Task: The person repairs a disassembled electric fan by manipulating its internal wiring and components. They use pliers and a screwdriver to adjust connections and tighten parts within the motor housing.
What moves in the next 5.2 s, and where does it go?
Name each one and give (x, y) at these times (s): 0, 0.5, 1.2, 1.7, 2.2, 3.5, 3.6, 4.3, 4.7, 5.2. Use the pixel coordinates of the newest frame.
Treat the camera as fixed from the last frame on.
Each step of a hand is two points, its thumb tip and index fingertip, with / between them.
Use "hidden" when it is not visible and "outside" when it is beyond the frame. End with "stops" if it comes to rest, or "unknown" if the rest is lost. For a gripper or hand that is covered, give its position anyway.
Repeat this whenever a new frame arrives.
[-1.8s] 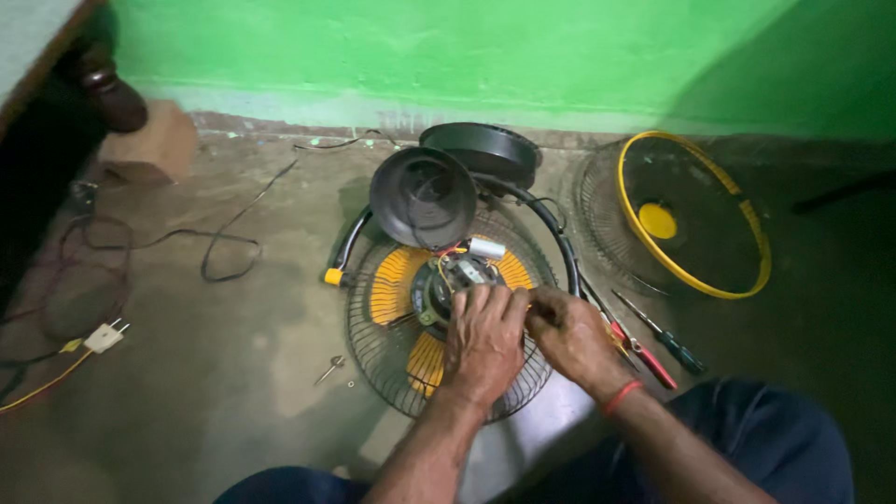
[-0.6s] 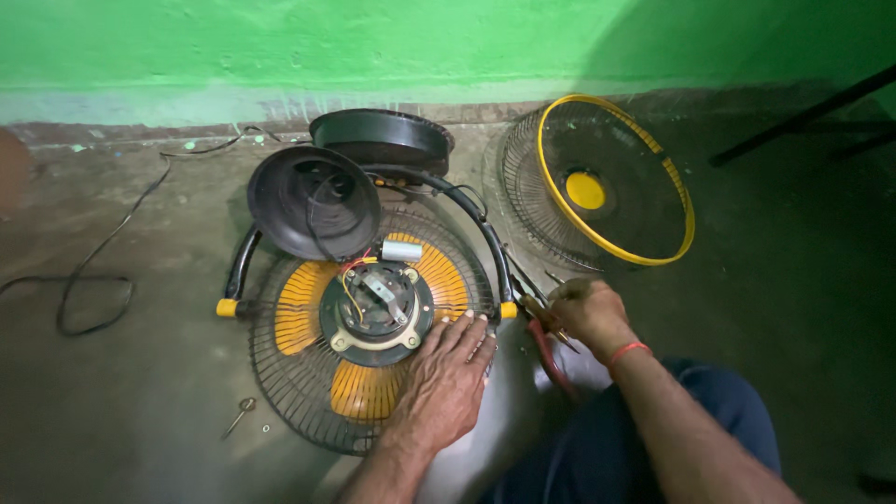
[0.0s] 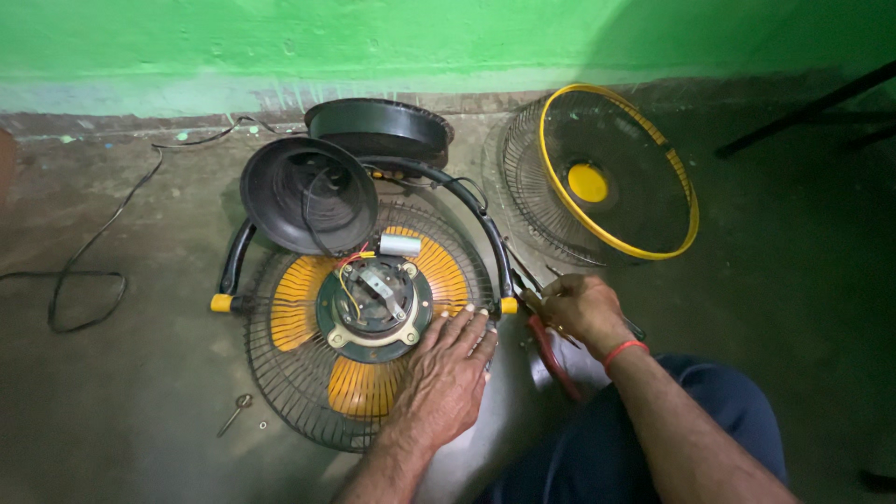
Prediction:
metal ring spanner: (529, 277) (529, 277) (525, 277) (525, 273) (518, 287) (474, 326) (473, 324) (472, 308) (461, 329) (441, 379)
left hand: (486, 373)/(489, 331) (488, 399)/(491, 334) (485, 400)/(490, 332) (480, 402)/(487, 337) (459, 345)/(454, 327) (368, 313)/(376, 302) (368, 316)/(377, 301) (362, 316)/(360, 276) (371, 330)/(371, 275) (373, 325)/(373, 273)
right hand: (538, 306)/(541, 308) (540, 301)/(545, 303) (524, 293)/(543, 299) (523, 293)/(549, 285) (532, 261)/(536, 259) (434, 326)/(419, 306) (433, 326)/(418, 307) (424, 317)/(412, 302) (427, 329)/(405, 306) (413, 358)/(405, 324)

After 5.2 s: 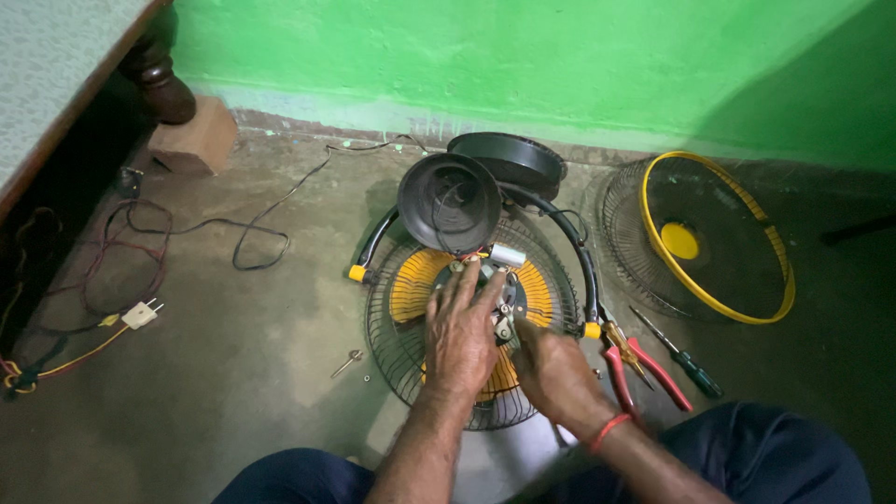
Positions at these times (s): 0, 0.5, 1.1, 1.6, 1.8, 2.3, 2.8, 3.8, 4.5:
metal ring spanner: (536, 378) (533, 379) (538, 371) (578, 326) (563, 346) (541, 371) (571, 343) (532, 387) (579, 317)
left hand: (489, 315)/(500, 270) (497, 315)/(506, 297) (489, 319)/(506, 307) (492, 322)/(508, 309) (492, 320)/(510, 305) (491, 326)/(508, 309) stops
right hand: (519, 350)/(514, 321) (513, 353)/(515, 320) (528, 354)/(520, 314) (549, 322)/(524, 303) (537, 339)/(517, 308) (526, 347)/(519, 314) (542, 335)/(524, 309) (517, 363)/(520, 333) (551, 312)/(529, 301)

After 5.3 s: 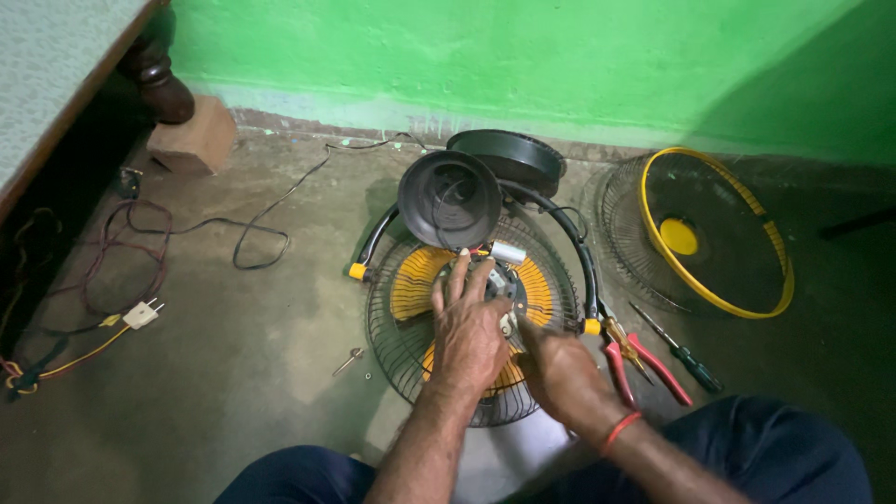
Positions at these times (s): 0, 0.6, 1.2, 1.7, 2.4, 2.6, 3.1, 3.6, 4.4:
metal ring spanner: (540, 375) (569, 343) (574, 304) (539, 372) (571, 331) (583, 316) (573, 328) (541, 376) (580, 312)
right hand: (522, 355)/(516, 315) (541, 338)/(532, 311) (551, 309)/(528, 296) (521, 353)/(519, 321) (537, 322)/(528, 304) (540, 318)/(532, 301) (538, 325)/(528, 312) (524, 343)/(523, 327) (546, 311)/(538, 303)

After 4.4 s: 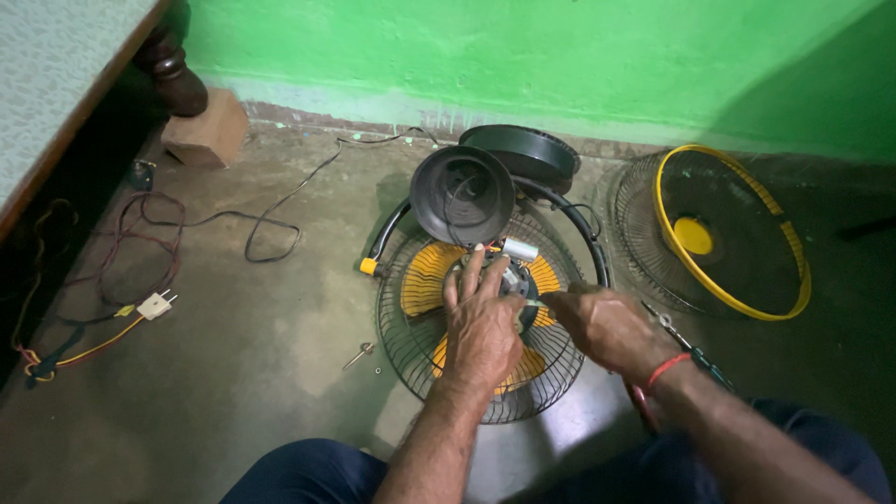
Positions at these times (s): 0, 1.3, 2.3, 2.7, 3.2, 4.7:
metal ring spanner: (592, 311) (580, 347) (572, 354) (564, 363) (593, 313) (581, 344)
right hand: (558, 310)/(549, 301) (550, 334)/(543, 310) (539, 332)/(537, 316) (540, 337)/(539, 316) (560, 316)/(543, 301) (550, 334)/(549, 316)

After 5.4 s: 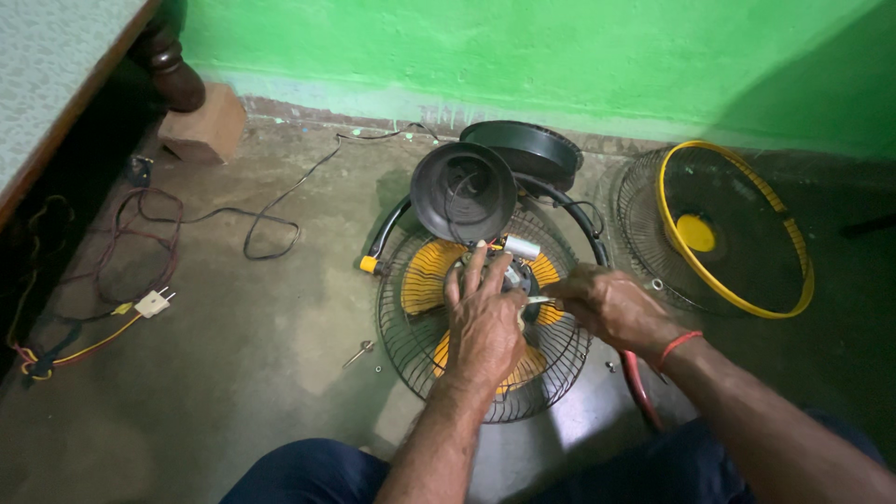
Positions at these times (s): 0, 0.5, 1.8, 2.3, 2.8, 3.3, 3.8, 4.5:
metal ring spanner: (591, 293) (592, 308) (592, 316) (593, 305) (552, 378) (575, 354) (593, 301) (581, 352)
right hand: (562, 307)/(544, 293) (561, 311)/(541, 295) (563, 314)/(549, 305) (567, 304)/(544, 296) (535, 345)/(540, 334) (552, 333)/(548, 317) (559, 302)/(552, 293) (544, 335)/(539, 319)

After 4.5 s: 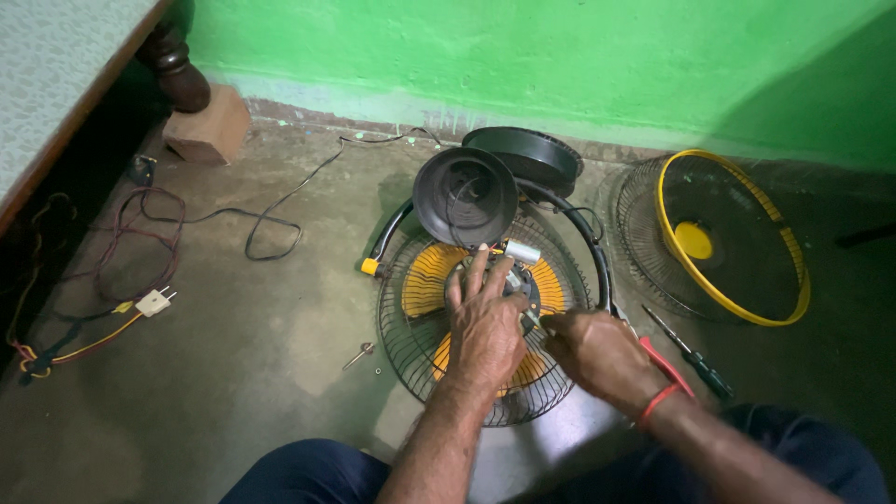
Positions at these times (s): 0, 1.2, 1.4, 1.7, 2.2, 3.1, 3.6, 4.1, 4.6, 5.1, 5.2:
metal ring spanner: (580, 357) (564, 371) (568, 372) (569, 382) (566, 384) (567, 381) (569, 379) (568, 379) (578, 358) (568, 321) (575, 316)
left hand: (512, 319)/(527, 309) (513, 310)/(523, 297) (521, 307)/(521, 298) (522, 307)/(522, 301) (522, 312)/(514, 296) (518, 313)/(520, 295) (517, 311)/(518, 301) (516, 310)/(524, 298) (538, 316)/(517, 302) (490, 284)/(491, 268) (489, 285)/(490, 267)
right hand: (543, 339)/(539, 323) (552, 338)/(554, 325) (559, 336)/(560, 344) (556, 345)/(550, 345) (557, 347)/(551, 349) (553, 346)/(545, 347) (554, 348)/(546, 348) (553, 348)/(544, 345) (543, 323)/(541, 324) (531, 319)/(520, 295) (530, 316)/(515, 297)

